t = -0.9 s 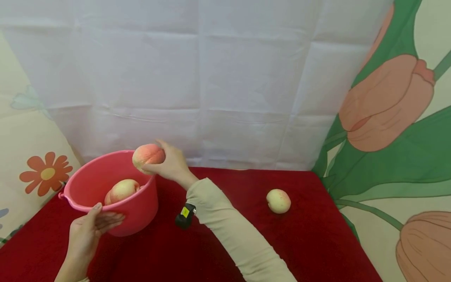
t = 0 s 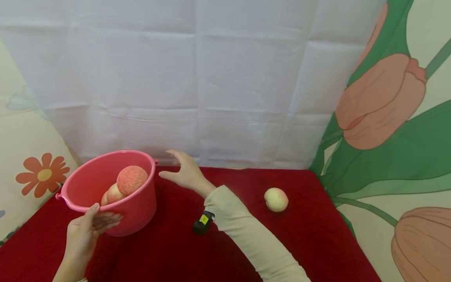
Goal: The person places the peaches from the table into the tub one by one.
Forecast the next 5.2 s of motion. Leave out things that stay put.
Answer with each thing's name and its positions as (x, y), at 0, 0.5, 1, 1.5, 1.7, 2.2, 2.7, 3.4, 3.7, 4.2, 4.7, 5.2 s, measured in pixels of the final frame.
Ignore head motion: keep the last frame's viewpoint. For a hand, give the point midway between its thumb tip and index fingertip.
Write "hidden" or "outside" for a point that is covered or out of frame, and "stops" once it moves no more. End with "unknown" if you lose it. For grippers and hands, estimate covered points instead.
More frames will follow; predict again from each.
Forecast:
pale yellow peach: (276, 200) (276, 200) (276, 200) (276, 200) (276, 200) (276, 200) (275, 197) (270, 191) (267, 184) (264, 173) (254, 169) (238, 164)
right hand: (163, 162) (185, 170) (207, 177) (232, 182) (243, 183) (265, 189) (271, 198) (267, 188) (264, 181) (261, 170) (252, 165) (235, 159)

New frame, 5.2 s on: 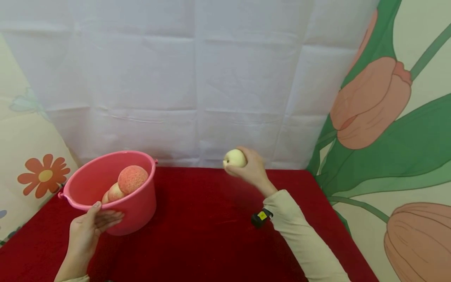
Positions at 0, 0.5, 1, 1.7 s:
pale yellow peach: (235, 161) (221, 154) (206, 147) (175, 145)
right hand: (233, 159) (219, 151) (202, 144) (169, 142)

